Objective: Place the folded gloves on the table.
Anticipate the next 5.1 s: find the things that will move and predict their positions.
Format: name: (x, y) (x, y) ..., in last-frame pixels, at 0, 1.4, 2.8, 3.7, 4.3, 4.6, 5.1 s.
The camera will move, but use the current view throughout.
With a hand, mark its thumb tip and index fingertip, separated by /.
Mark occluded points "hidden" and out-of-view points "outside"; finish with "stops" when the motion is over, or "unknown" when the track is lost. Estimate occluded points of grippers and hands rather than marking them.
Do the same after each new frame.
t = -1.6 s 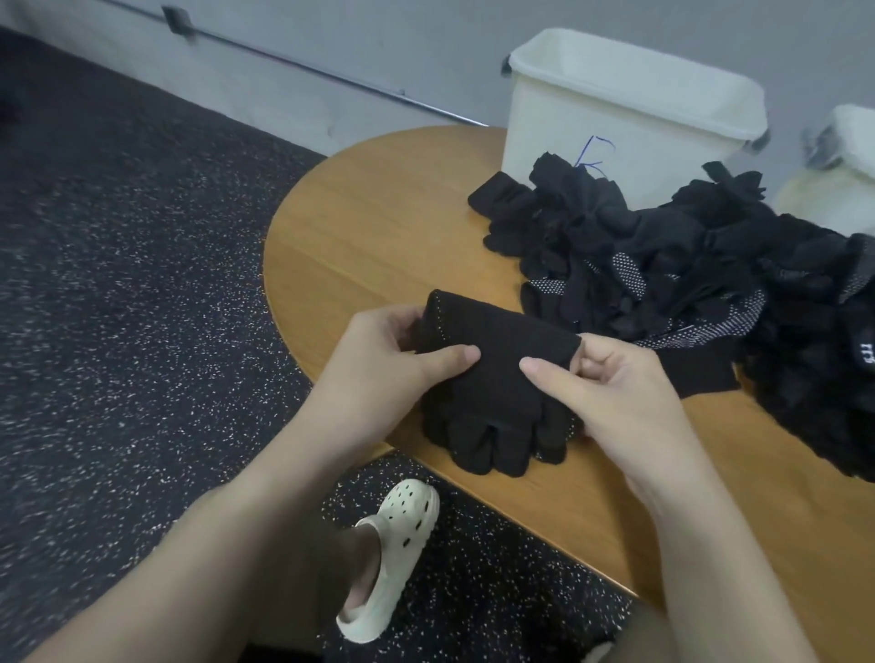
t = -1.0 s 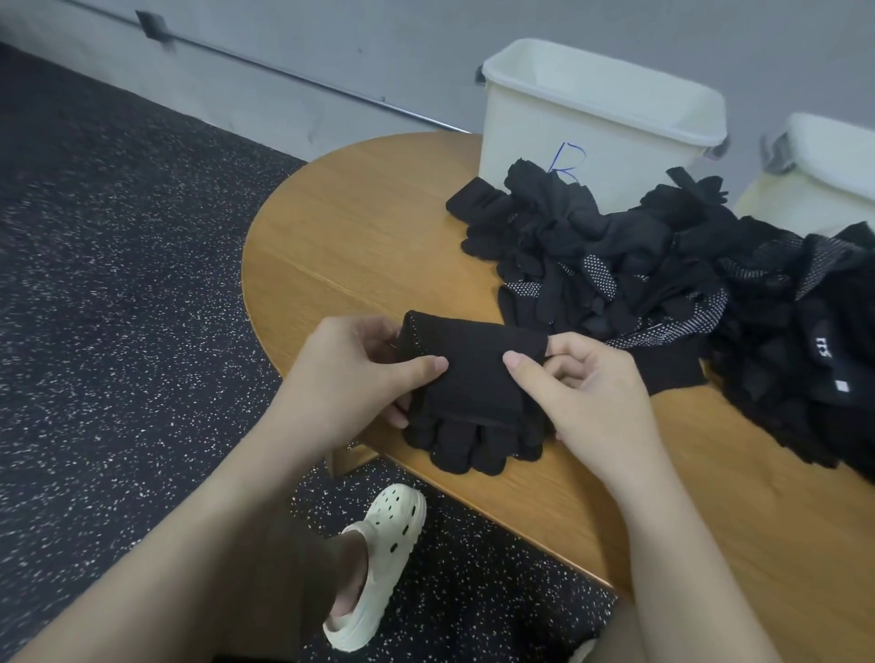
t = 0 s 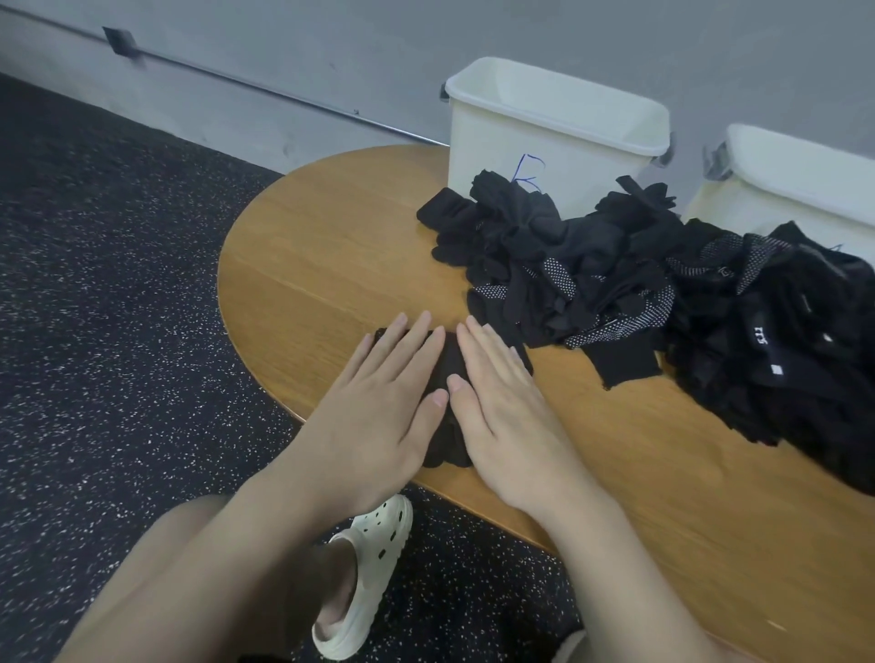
black glove with white dots: (629, 328) (629, 328) (665, 468) (675, 503) (664, 496) stops
left hand: (439, 389)/(441, 322) (624, 422)/(623, 377) (662, 531)/(650, 480) (678, 558)/(659, 517) (617, 456)/(614, 399) (612, 451)/(605, 406) (624, 461)/(650, 422)
right hand: (456, 374)/(458, 319) (661, 403)/(644, 378) (714, 492)/(706, 483) (691, 486)/(694, 467) (675, 470)/(676, 431) (666, 471)/(673, 421) (676, 476)/(663, 414)

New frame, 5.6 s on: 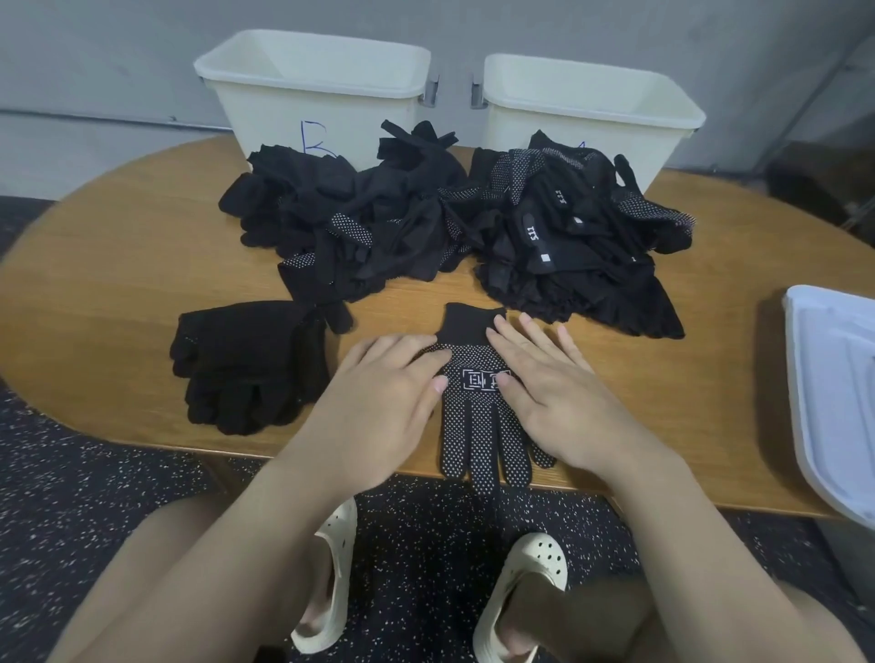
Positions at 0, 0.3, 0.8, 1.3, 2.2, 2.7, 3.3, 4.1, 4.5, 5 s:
black glove with white dots: hidden hidden hidden hidden (410, 191) (426, 104) (471, 226) (482, 324) (508, 315) (466, 354)
left hand: (439, 371)/(448, 347) (444, 358)/(465, 325) (425, 367)/(428, 332) (417, 352)/(422, 328) (432, 363)/(429, 327) (434, 357)/(431, 322) (354, 254)/(422, 261) (430, 320)/(443, 311) (525, 361)/(496, 283) (422, 298)/(430, 350)
right hand: (498, 367)/(488, 319) (510, 360)/(493, 317) (492, 345)/(470, 309) (390, 241)/(383, 209) (416, 187)/(415, 192) (473, 36)/(473, 62) (510, 149)/(519, 193) (587, 260)/(571, 285) (555, 255)/(540, 278) (492, 289)/(497, 253)

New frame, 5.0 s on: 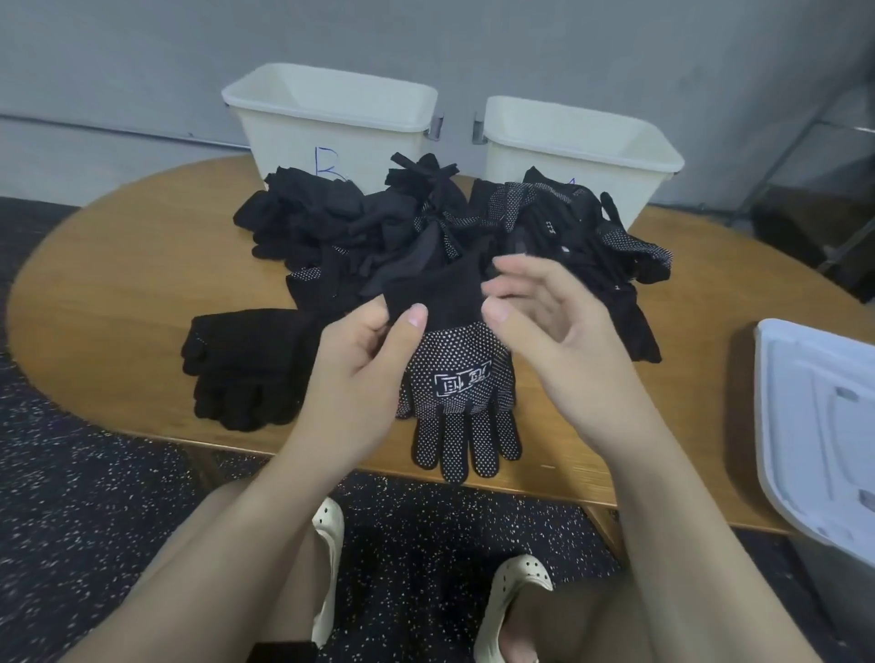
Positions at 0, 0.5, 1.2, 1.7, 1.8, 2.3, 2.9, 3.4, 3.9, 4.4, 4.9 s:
black glove with white dots: (455, 362) (483, 434) (479, 371) (474, 373) (477, 374) (475, 378) (486, 383) (476, 373) (479, 378) (474, 381) (470, 384)
left hand: (418, 311)/(423, 357) (462, 387)/(393, 415) (419, 370)/(416, 358) (429, 374)/(416, 379) (430, 377)/(421, 378) (423, 383)/(409, 406) (467, 386)/(479, 348) (455, 378)/(467, 336) stops
right hand: (480, 305)/(487, 275) (515, 349)/(518, 376) (497, 320)/(503, 338) (488, 330)/(505, 346) (490, 333)/(513, 348) (482, 335)/(494, 341) (490, 338)/(495, 330) (452, 453)/(451, 413) (453, 442)/(449, 433) (462, 442)/(457, 432) (480, 408)/(468, 409)

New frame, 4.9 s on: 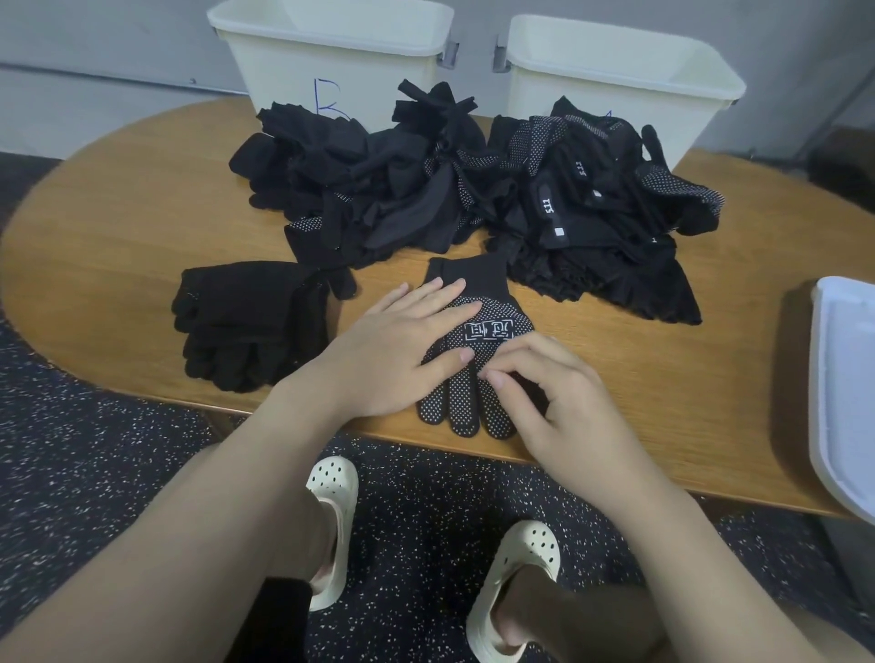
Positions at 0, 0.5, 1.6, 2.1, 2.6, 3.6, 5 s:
black glove with white dots: (481, 344) (474, 346) (459, 359) stops
black fingerless 5.11 glove: hidden (411, 212) (411, 212) (402, 211) (400, 157) (450, 290) (455, 281)
left hand: (469, 346)/(479, 294) (453, 303)/(459, 270) (460, 339)/(457, 278) (455, 336)/(448, 275) (454, 334)/(447, 272) (420, 267)/(438, 256) (400, 258)/(404, 248)
right hand: (494, 373)/(480, 373) (493, 342)/(487, 310) (471, 306)/(485, 275) (411, 234)/(404, 206) (434, 99)/(439, 136) (521, 230)/(468, 258) (521, 255)/(522, 279)

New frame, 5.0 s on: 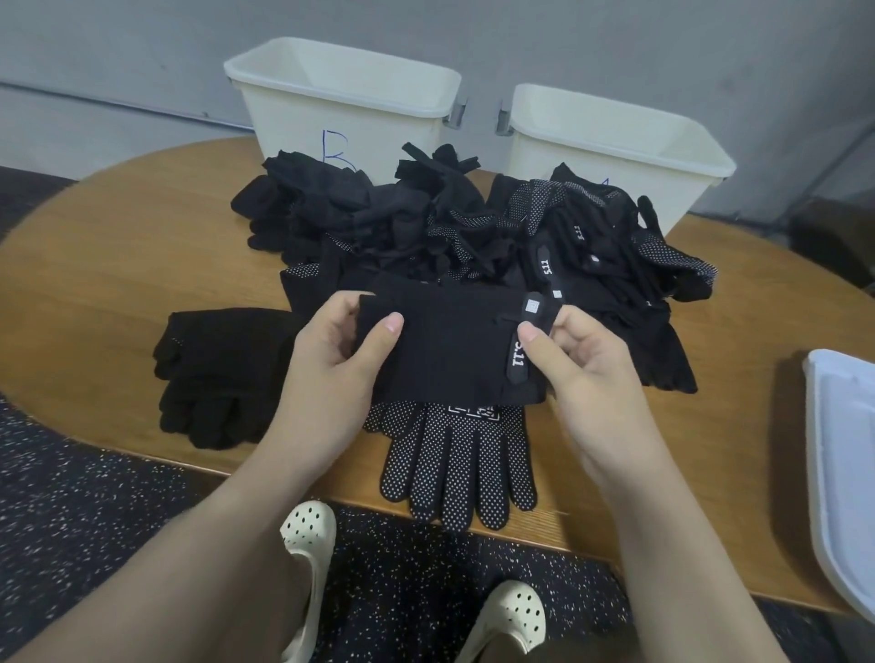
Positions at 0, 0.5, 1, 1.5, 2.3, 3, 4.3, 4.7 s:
black fingerless 5.11 glove: (451, 344) (475, 340) (452, 372) (452, 392) (453, 398) (453, 396) (462, 401) (453, 400)
left hand: (397, 317)/(402, 307) (466, 357)/(472, 298) (422, 311)/(448, 350) (433, 332)/(444, 360) (430, 325)/(423, 332) (438, 328)/(413, 323) (451, 410)/(452, 336) (432, 403)/(438, 341)
right hand: (519, 322)/(519, 343) (520, 318)/(497, 311) (487, 323)/(474, 328) (465, 368)/(467, 355) (489, 344)/(524, 391) (487, 345)/(506, 387) (502, 356)/(508, 360) (390, 238)/(391, 205)

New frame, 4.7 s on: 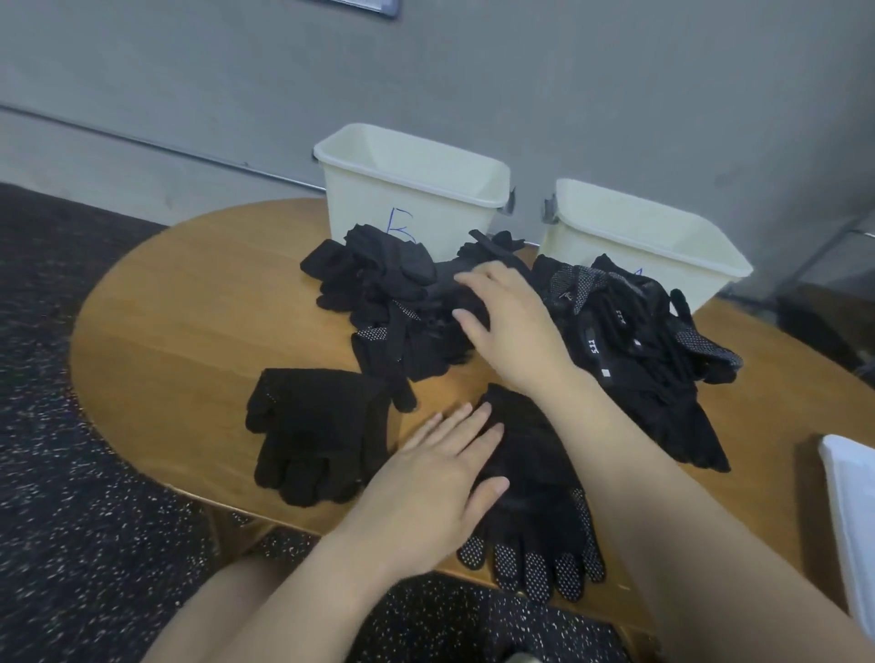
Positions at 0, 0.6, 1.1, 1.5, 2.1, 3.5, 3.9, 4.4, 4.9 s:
black fingerless 5.11 glove: hidden (464, 256) (535, 207) (583, 249) (649, 317) (519, 363) (516, 364) (514, 384) (540, 457)
left hand: (506, 472)/(504, 411) (506, 467)/(504, 409) (503, 449)/(501, 399) (527, 346)/(509, 292) (508, 318)/(504, 293) (502, 354)/(492, 335) (512, 362)/(494, 362) (464, 337)/(497, 361) (525, 404)/(538, 393)
right hand: (460, 313)/(461, 284) (468, 220)/(466, 239) (579, 145)/(566, 172) (624, 195)/(610, 229) (704, 267)/(684, 283) (564, 414)/(564, 391) (566, 404)/(566, 398) (582, 398)/(585, 377) (585, 404)/(579, 378)

